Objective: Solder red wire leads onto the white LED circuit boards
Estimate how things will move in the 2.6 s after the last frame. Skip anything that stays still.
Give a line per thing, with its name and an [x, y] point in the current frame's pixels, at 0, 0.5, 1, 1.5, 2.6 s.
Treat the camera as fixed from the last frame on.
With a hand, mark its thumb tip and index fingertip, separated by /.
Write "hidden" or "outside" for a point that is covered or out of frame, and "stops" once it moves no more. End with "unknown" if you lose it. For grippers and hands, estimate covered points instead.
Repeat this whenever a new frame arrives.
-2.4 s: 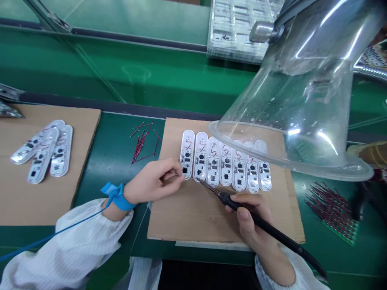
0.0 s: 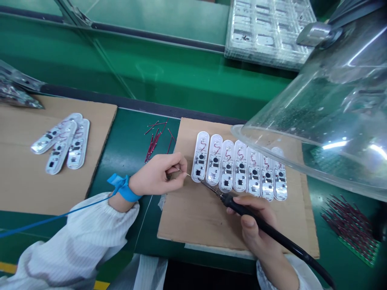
black soldering iron: [249, 215] [256, 216] [349, 246] [358, 264] [350, 250]
brown cardboard sheet: [238, 188] [238, 188] [233, 189] [229, 193] [234, 194]
batch of seven white LED boards: [240, 166] [240, 166] [240, 166] [245, 172] [240, 79]
left hand: [182, 173]/[180, 174] [181, 171]/[179, 172] [158, 145]/[163, 152] [174, 163]/[171, 171] [185, 173]/[176, 172]
right hand: [240, 214]/[234, 201] [248, 218]/[240, 201] [316, 225]/[314, 215] [316, 239]/[327, 231] [330, 230]/[327, 216]

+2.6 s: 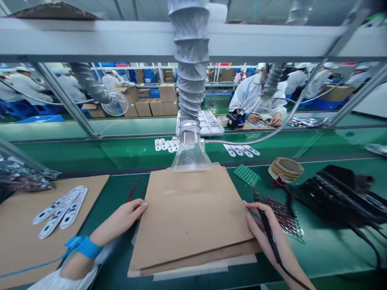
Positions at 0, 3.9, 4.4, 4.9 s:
left hand: [151, 201]/[147, 209] [188, 188]/[192, 191] [190, 193]/[193, 192] [190, 188]/[193, 188]

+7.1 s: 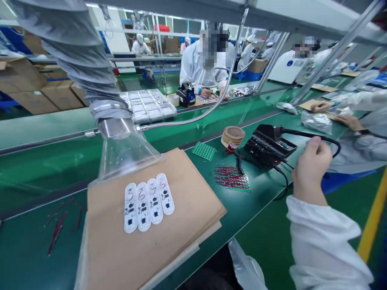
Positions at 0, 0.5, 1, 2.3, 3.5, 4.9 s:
black soldering iron: hidden [235, 157] [201, 182] [200, 187] [193, 192] [187, 196]
thin solder wire: hidden [109, 201] [120, 207] [121, 210] stops

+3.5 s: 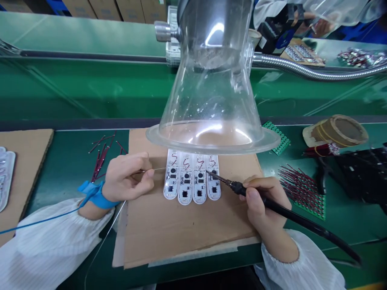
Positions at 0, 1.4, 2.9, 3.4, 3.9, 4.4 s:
black soldering iron: [260, 200] [248, 200] [243, 200] [231, 199] [254, 199] [250, 189]
thin solder wire: [154, 169] [155, 170] [144, 172] [145, 172] [137, 166] [154, 176]
left hand: [152, 170]/[145, 180] [151, 168]/[146, 179] [140, 171]/[134, 182] [140, 171]/[134, 182] [132, 167]/[125, 177] [148, 177]/[144, 187]
right hand: [242, 188]/[243, 188] [229, 188]/[232, 189] [226, 189]/[228, 189] [214, 189]/[218, 189] [238, 186]/[239, 186] [235, 176]/[236, 178]

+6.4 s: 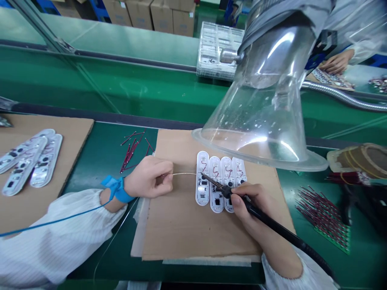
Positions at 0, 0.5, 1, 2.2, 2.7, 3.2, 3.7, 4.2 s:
black soldering iron: [248, 205] [320, 253] [323, 269] [314, 263] [306, 261] [307, 262] [302, 265] [301, 262]
thin solder wire: [174, 174] [192, 186] [225, 204] [227, 205] [227, 206] [227, 204] [221, 204] [221, 204]
left hand: [168, 174]/[160, 183] [192, 186]/[189, 189] [224, 202]/[224, 204] [228, 205]/[226, 205] [227, 207]/[226, 207] [225, 205]/[226, 206] [221, 203]/[221, 207] [222, 204]/[222, 207]
right hand: [227, 195]/[233, 196] [303, 230]/[298, 232] [308, 244]/[300, 248] [296, 240]/[290, 243] [287, 238]/[283, 240] [287, 239]/[284, 241] [286, 241]/[279, 244] [285, 240]/[278, 244]

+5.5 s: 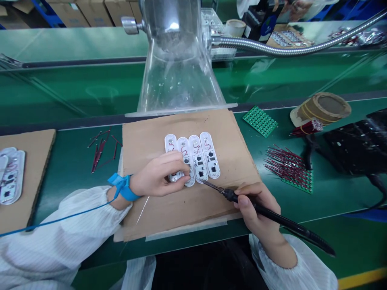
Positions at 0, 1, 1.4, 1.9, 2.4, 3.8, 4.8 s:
black soldering iron: [254, 206] [246, 206] [245, 206] [242, 205] [242, 205] [228, 199] [223, 199]
thin solder wire: [189, 176] [181, 181] [181, 181] [180, 182] [180, 181] [168, 174] [168, 174]
left hand: [189, 176]/[190, 178] [179, 182]/[181, 182] [179, 183]/[181, 182] [179, 183]/[181, 183] [178, 184]/[180, 184] [163, 176]/[167, 180] [162, 176]/[165, 181]
right hand: [234, 196]/[235, 196] [230, 195]/[231, 197] [227, 197]/[228, 198] [225, 198]/[227, 198] [225, 197]/[226, 196] [214, 191]/[215, 190] [209, 193]/[210, 191]

